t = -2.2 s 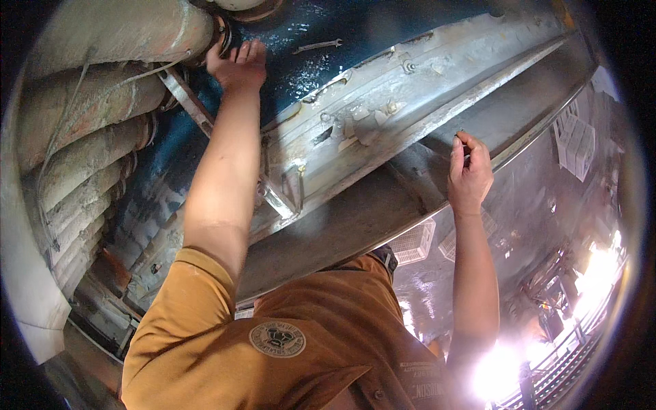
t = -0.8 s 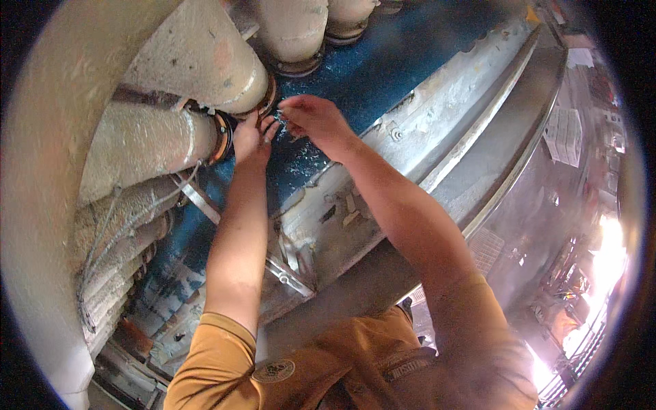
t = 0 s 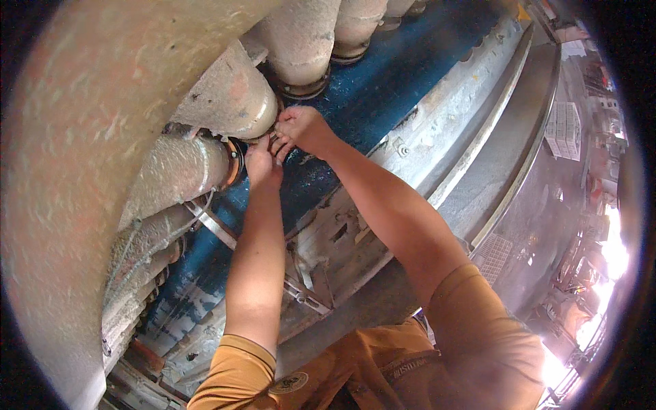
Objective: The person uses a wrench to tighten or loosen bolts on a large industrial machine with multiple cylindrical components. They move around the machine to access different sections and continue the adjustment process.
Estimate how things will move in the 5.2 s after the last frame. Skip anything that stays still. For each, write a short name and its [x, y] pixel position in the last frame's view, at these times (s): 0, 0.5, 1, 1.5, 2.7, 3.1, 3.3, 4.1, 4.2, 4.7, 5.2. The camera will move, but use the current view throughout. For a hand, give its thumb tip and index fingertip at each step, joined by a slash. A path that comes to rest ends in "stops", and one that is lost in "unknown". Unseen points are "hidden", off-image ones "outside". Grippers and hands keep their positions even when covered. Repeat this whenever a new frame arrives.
left hand: [264, 133]/[268, 129] [262, 136]/[266, 132] [258, 140]/[257, 134] [250, 137]/[256, 132] [258, 134]/[268, 134] [259, 137]/[266, 136] [253, 135]/[262, 134] [256, 134]/[265, 136] [254, 135]/[264, 136] [256, 135]/[265, 137] [261, 137]/[269, 138]
right hand: [278, 127]/[275, 126] [271, 136]/[277, 129] [264, 132]/[265, 126] [260, 132]/[262, 126] [265, 135]/[267, 127] stops

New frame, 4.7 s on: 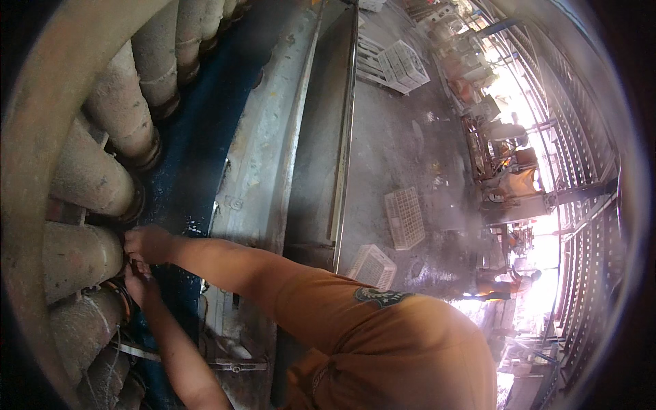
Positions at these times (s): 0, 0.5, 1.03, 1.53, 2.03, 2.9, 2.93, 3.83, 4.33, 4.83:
small steel open-end wrench: hidden hidden hidden hidden hidden hidden hidden [178, 259] [183, 259] [137, 246]
right hand: [132, 261]/[130, 252] [131, 258]/[130, 250] [127, 259]/[126, 251] [131, 258]/[129, 251] [129, 259]/[128, 252] [132, 260]/[132, 254] [130, 259]/[131, 254] [188, 255]/[182, 249] [189, 255]/[185, 250] [139, 241]/[143, 237]

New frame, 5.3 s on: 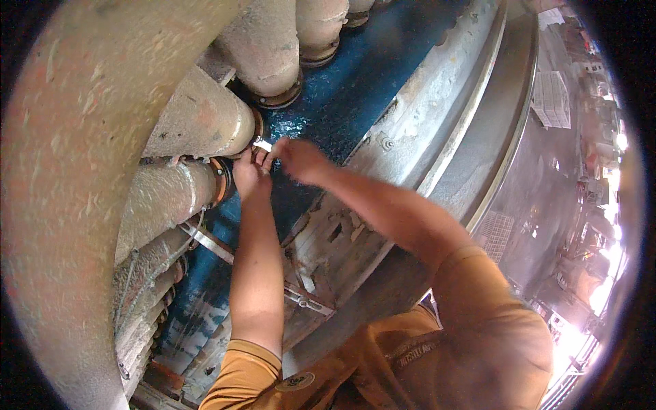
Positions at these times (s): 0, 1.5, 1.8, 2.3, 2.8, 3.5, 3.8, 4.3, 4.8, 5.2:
left hand: [247, 146]/[254, 140] [247, 146]/[256, 142] [246, 145]/[254, 140] [248, 145]/[253, 139] [246, 142]/[253, 137] [255, 138]/[267, 136] [249, 143]/[255, 139] stops
right hand: [278, 155]/[279, 156] [273, 156]/[271, 163] [275, 136]/[282, 141] [276, 133]/[285, 139] [282, 147]/[280, 152] [272, 154]/[272, 151] [282, 146]/[286, 152] [275, 139]/[283, 140] [281, 144]/[282, 153] [274, 130]/[286, 135]

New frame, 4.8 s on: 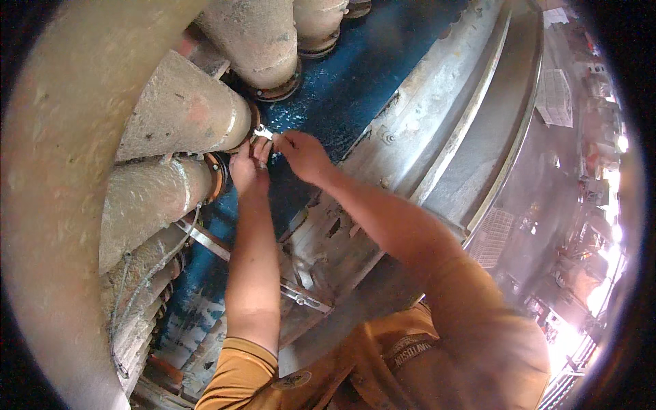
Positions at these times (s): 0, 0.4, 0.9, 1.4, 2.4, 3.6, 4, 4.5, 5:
small steel open-end wrench: [266, 134] [265, 127] [254, 142] [266, 131] [256, 133] [259, 135] [258, 135] [257, 138] [250, 148]
left hand: [245, 137]/[247, 132] [248, 137]/[249, 131] [245, 139]/[254, 137] [248, 136]/[251, 130] [230, 141]/[245, 133] [234, 139]/[246, 134] [232, 136]/[248, 132] [233, 137]/[245, 131] [245, 138]/[251, 137]
right hand: [278, 138]/[279, 147] [271, 124]/[284, 128] [260, 153]/[259, 151] [272, 130]/[286, 136] [259, 139]/[264, 140] [266, 135]/[265, 132] [265, 136]/[265, 138] [259, 132]/[273, 143] [259, 132]/[266, 146]

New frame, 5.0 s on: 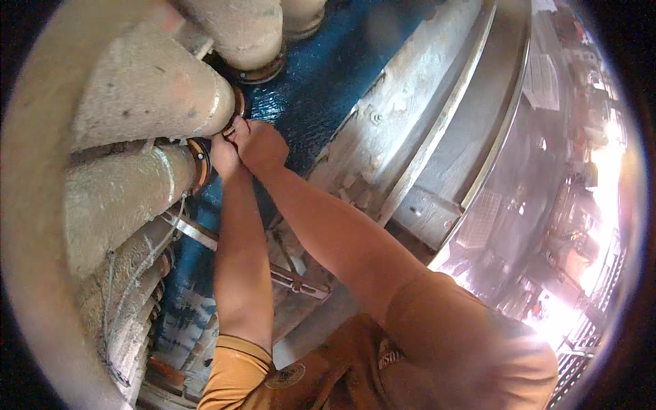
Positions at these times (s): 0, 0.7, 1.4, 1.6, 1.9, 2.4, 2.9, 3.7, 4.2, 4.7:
small steel open-end wrench: [232, 132] [421, 154] [472, 148] [471, 148] [470, 148] [470, 147] [471, 147] [475, 135] stops
left hand: [226, 122]/[232, 122] [204, 124]/[217, 116] [196, 114]/[204, 108] [197, 112]/[205, 105] [200, 115]/[212, 103] [216, 124]/[227, 118] [283, 143]/[247, 134] [233, 249]/[229, 249] [214, 244]/[196, 245] [210, 250]/[205, 249]
right hand: [240, 115]/[249, 130] [424, 159]/[425, 160] [469, 153]/[470, 152] [467, 153]/[470, 152] [465, 150]/[470, 154] [467, 151]/[469, 153] [468, 150]/[469, 151] [475, 140]/[474, 142] stops

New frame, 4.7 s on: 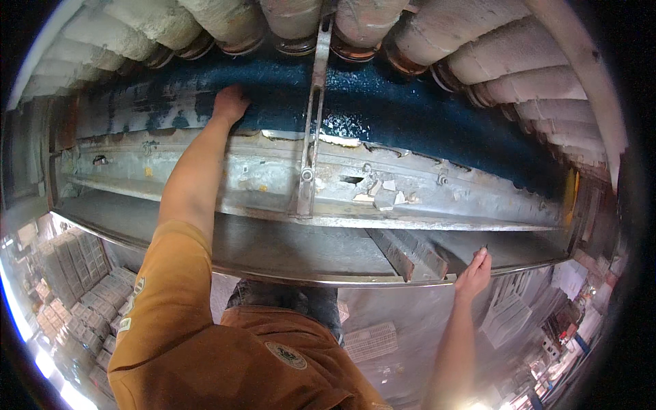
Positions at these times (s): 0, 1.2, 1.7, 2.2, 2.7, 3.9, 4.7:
small steel open-end wrench: [485, 250] [462, 235] [360, 173] [367, 170] [367, 169] [360, 174] [466, 215]
left hand: [247, 96]/[243, 92] [338, 169]/[359, 153] [345, 150]/[353, 142] [348, 158]/[357, 147] [347, 162]/[354, 149] [336, 155]/[341, 150] [362, 106]/[363, 104]
right hand: [485, 250]/[478, 254] [456, 227]/[458, 229] [351, 167]/[360, 163] [354, 163]/[354, 170] [355, 168]/[349, 174] [352, 167]/[345, 178] [458, 212]/[457, 209]

